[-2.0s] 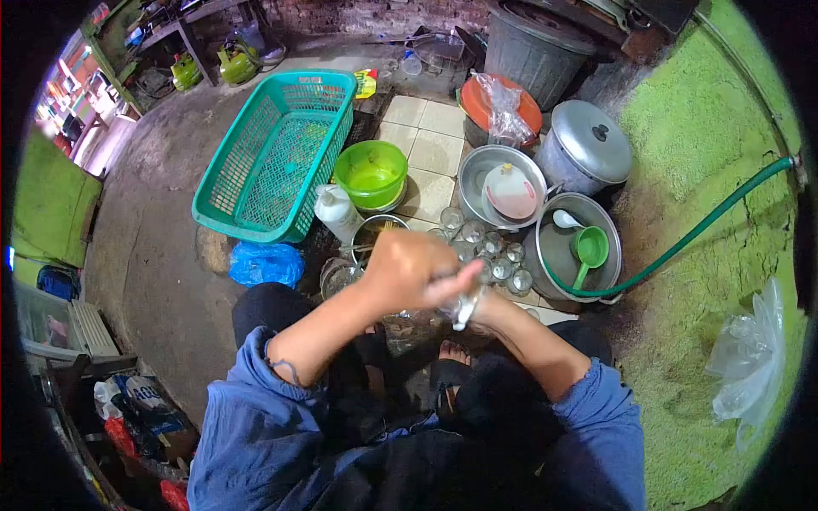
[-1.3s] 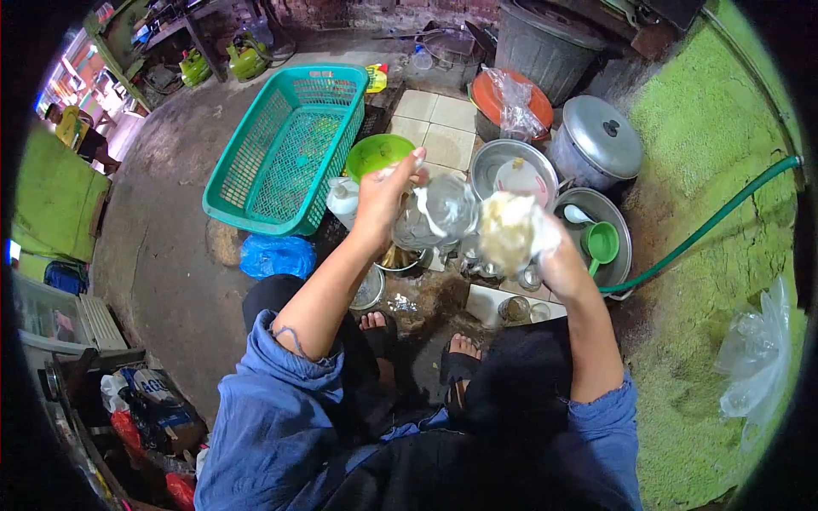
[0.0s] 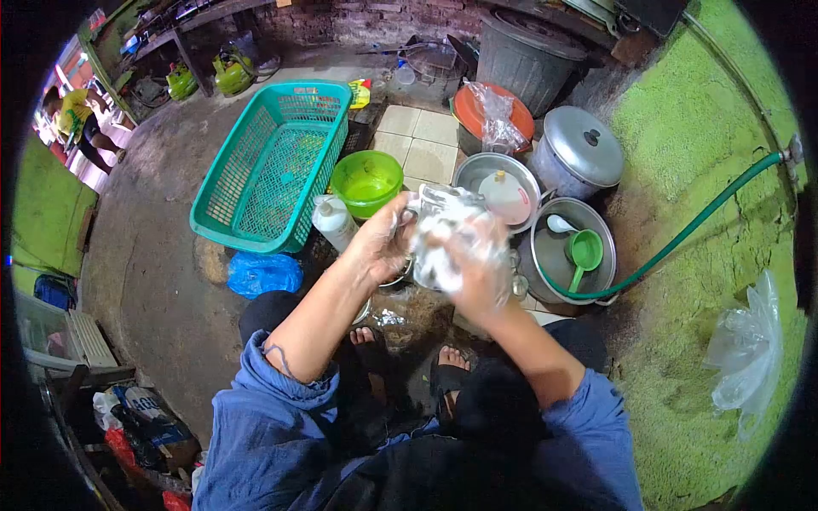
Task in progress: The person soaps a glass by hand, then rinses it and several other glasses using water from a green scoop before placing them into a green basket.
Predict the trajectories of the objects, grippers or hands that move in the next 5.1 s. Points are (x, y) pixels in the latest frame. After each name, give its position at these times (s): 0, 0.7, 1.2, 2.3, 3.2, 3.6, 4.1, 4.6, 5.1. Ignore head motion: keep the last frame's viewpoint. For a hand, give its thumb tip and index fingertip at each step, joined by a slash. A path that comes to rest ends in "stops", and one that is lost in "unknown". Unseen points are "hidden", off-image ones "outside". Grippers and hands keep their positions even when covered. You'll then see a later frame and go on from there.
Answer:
clear glass mug: (444, 230) (419, 252) (421, 259) (438, 279) (435, 284) (442, 278) stops
clear glass mug: (504, 318) (504, 318) (504, 318) (504, 318) (504, 318) (504, 318) (504, 318) (489, 301) (420, 236)
soapy yellow sponge: (441, 255) (466, 244) (467, 235) (475, 257) (516, 228) (521, 229) (535, 222) (522, 216) (504, 217)
left hand: (402, 192)/(423, 201) (424, 198)/(453, 202) (411, 202)/(434, 207) (433, 232)/(414, 250) (431, 286)/(423, 299) (430, 296)/(423, 297) (503, 326)/(492, 334) (487, 293)/(472, 299) (453, 272)/(442, 259)
right hand: (441, 256)/(437, 236) (454, 240)/(463, 191) (454, 223)/(441, 200) (465, 248)/(454, 245) (520, 227)/(518, 216) (524, 228)/(522, 216) (540, 220)/(536, 210) (533, 215)/(529, 205) (510, 217)/(504, 203)

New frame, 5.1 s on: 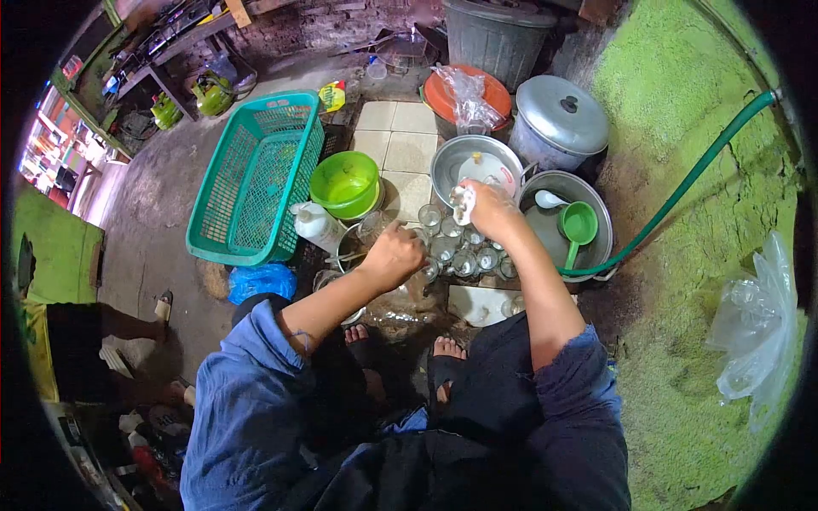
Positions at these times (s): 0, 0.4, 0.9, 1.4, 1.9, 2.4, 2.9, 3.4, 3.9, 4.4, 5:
clear glass mug: (383, 233) (392, 234) (395, 255) (388, 265) (385, 235) (411, 246) (419, 233) (399, 210) (405, 232) (406, 237) (373, 209)
soapy yellow sponge: (463, 203) (417, 196) (412, 267) (400, 278) (426, 209) (401, 208) (390, 266) (406, 247) (431, 188) (399, 187) (392, 262)
left hand: (421, 264)/(409, 253) (382, 183)/(385, 208) (414, 209)/(405, 224) (414, 212)/(388, 235) (361, 180)/(376, 199) (383, 202)/(398, 210) (388, 211)/(397, 217) (371, 184)/(375, 197) (396, 190)/(423, 191) (380, 182)/(412, 179) (318, 169)/(331, 195)
right hand: (469, 202)/(462, 188) (423, 194)/(427, 176) (399, 260)/(395, 256) (381, 273)/(383, 264) (438, 224)/(436, 192) (398, 219)/(390, 204) (389, 274)/(387, 266) (407, 256)/(402, 237) (422, 185)/(420, 155) (380, 210)/(391, 159) (408, 212)/(381, 218)

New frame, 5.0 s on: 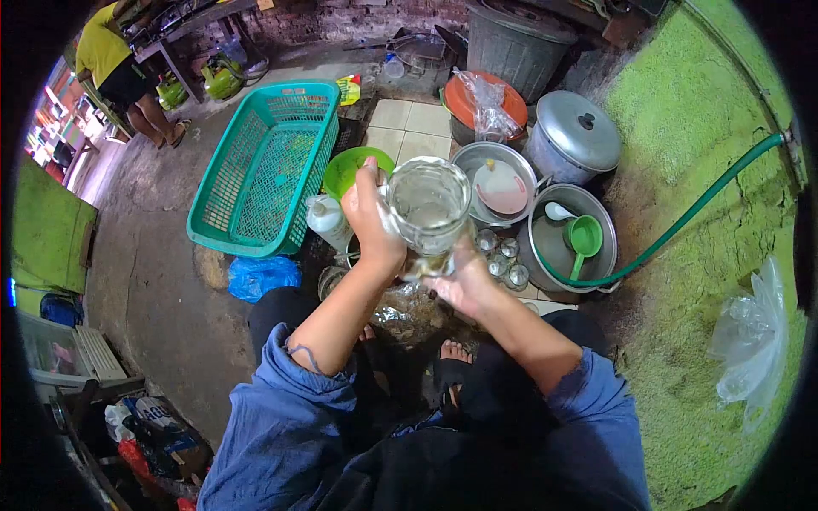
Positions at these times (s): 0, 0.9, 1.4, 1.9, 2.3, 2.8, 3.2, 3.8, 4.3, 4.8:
clear glass mug: (427, 208) (447, 276) (409, 300) (460, 306) (468, 293) stops
clear glass mug: (525, 314) (525, 314) (525, 314) (525, 314) (525, 314) (525, 314) (510, 322) (422, 320) (388, 293) (326, 266)
soapy yellow sponge: (432, 263) (481, 265) (512, 235) (521, 231) (525, 231) (524, 227) (522, 223) (520, 218) (449, 221) (325, 194)
left hand: (370, 160)/(382, 189) (440, 236)/(425, 248) (463, 329)/(441, 314) (456, 310)/(447, 313) (462, 300)/(452, 300) (520, 341)/(509, 330) (514, 324)/(503, 325) (450, 332)/(448, 333) (384, 295)/(373, 290) (326, 284)/(313, 286)
right hand: (455, 215)/(420, 218) (468, 251)/(458, 243) (508, 236)/(520, 233) (512, 230)/(518, 225) (522, 233)/(524, 223) unknown

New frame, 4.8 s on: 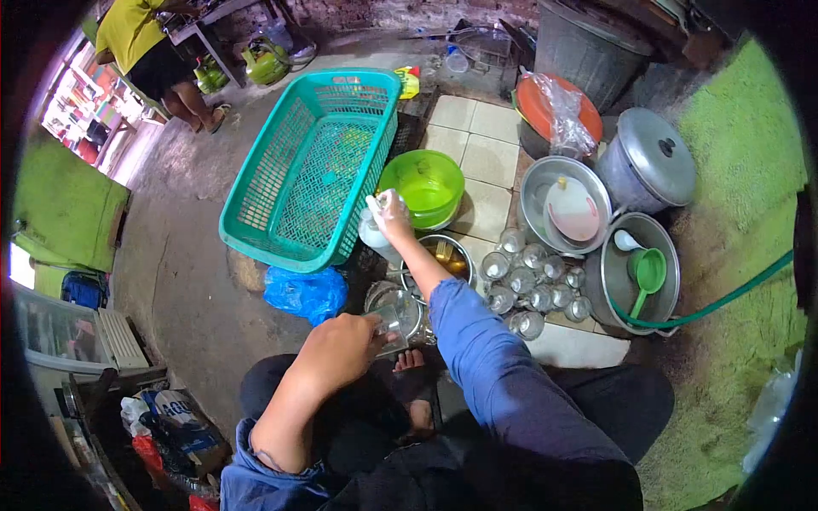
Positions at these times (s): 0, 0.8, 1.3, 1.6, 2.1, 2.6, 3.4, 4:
clear glass mug: (392, 319) (441, 318) (543, 315) (556, 370) (539, 384) (530, 323) (533, 257) (487, 284)
soapy yellow sponge: (382, 204) (471, 217) (542, 308) (546, 343) (524, 352) (550, 312) (512, 316) (553, 306)
left hand: (389, 337)/(371, 333) (436, 300)/(414, 304) (534, 269)/(510, 299) (585, 323)/(553, 341) (581, 310)/(549, 333) (521, 230)/(498, 267) (488, 234)/(497, 243) (463, 219)/(499, 222)
right hand: (368, 200)/(385, 194) (488, 199)/(467, 192) (534, 320)/(535, 311) (515, 329)/(512, 309) (502, 337)/(499, 320) (573, 339)/(552, 283) (503, 332)/(500, 321) (543, 316)/(559, 261)

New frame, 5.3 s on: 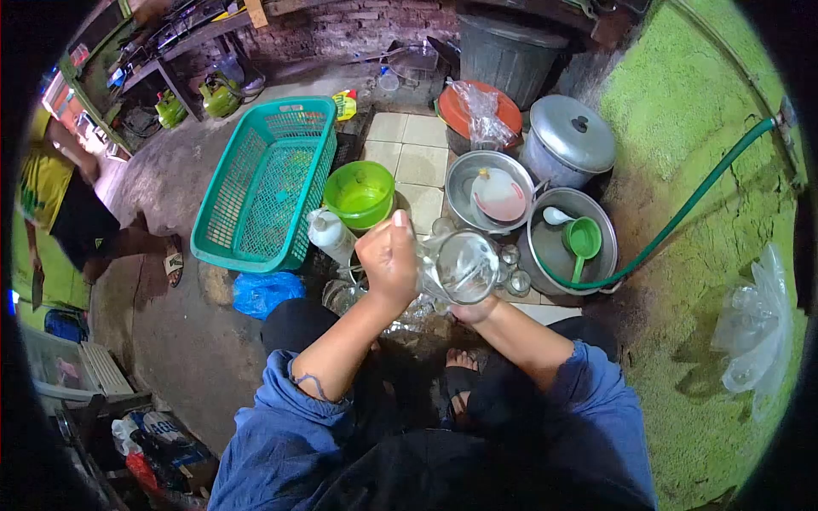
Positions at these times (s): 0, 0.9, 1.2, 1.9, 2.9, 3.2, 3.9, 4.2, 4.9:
clear glass mug: (458, 266) (400, 237) (400, 243) (407, 252) (392, 256) (393, 255) (399, 271) (428, 259) (469, 250)
soapy yellow sponge: hidden (630, 362) (570, 450) (565, 447) (564, 438) hidden hidden hidden hidden
left hand: (400, 216)/(399, 250) (378, 187)/(371, 214) (380, 190)/(368, 220) (391, 203)/(383, 224) (376, 206)/(366, 231) (401, 226)/(375, 241) (395, 237)/(369, 264) (431, 224)/(401, 243) (459, 242)/(447, 253)
right hand: (437, 261)/(418, 250) (634, 350)/(632, 343) (572, 425)/(576, 429) (583, 423)/(585, 424) (552, 452)/(554, 452) (695, 338)/(702, 319) unknown

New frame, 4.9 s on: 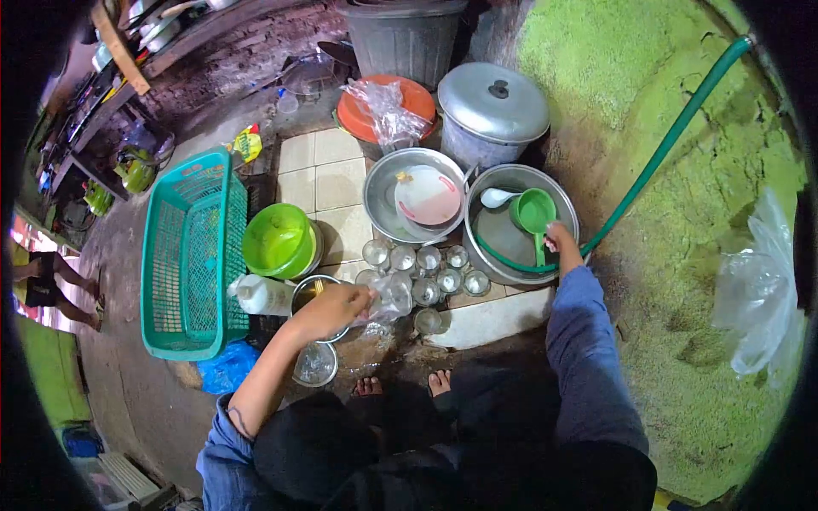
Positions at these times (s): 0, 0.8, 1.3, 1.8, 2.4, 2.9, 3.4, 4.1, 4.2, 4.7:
clear glass mug: (389, 296) (404, 309) (392, 310) (389, 309) (419, 299) (415, 307) (406, 301) (398, 303) (409, 298) (412, 296)
green plastic water scoop: (533, 212) (533, 212) (515, 204) (505, 219) (455, 205) (438, 225) (519, 191) (505, 233) (505, 230) (453, 201)
left hand: (372, 293)/(365, 305) (390, 316)/(381, 310) (379, 300)/(385, 309) (367, 288)/(377, 293) (402, 282)/(410, 285) (407, 283)/(412, 292) (412, 310)/(396, 309) (396, 306)/(383, 311) (398, 309)/(390, 313) (388, 280)/(399, 282)
right hand: (539, 227)/(538, 237) (532, 223)/(534, 229) (529, 201)/(536, 209) (499, 247)/(497, 243) (420, 274)/(414, 258) (409, 288)/(403, 277) (512, 235)/(523, 228) (486, 271)/(486, 262) (469, 286)/(471, 270) (418, 274)/(411, 261)

